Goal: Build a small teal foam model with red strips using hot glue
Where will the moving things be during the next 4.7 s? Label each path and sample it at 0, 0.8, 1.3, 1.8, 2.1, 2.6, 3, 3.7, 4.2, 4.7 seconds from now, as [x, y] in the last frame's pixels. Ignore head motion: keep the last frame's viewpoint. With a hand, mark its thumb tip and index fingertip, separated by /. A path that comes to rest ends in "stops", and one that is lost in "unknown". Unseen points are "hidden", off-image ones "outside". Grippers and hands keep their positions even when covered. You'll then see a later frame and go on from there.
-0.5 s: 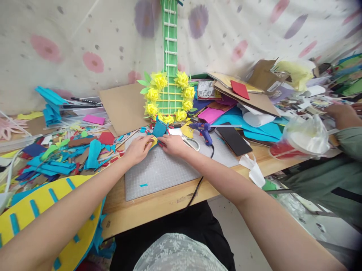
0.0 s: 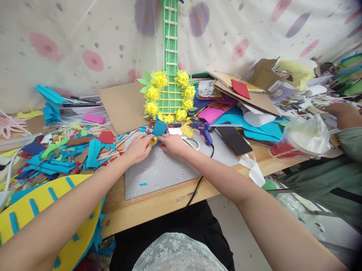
blue hot glue gun: [204, 130] [204, 130] [204, 130] [202, 127] [204, 123] [163, 121] [154, 121] stops
left hand: [151, 145]/[155, 137] [146, 143]/[154, 130] [150, 141]/[142, 129] [153, 147]/[147, 126] stops
right hand: [163, 145]/[158, 140] [163, 145]/[159, 138] [192, 139]/[194, 142] [197, 132]/[202, 130] [198, 126]/[199, 128] [163, 128]/[167, 129] [152, 129]/[159, 126] [153, 129]/[161, 127] [153, 130]/[162, 129] [154, 131]/[164, 132]

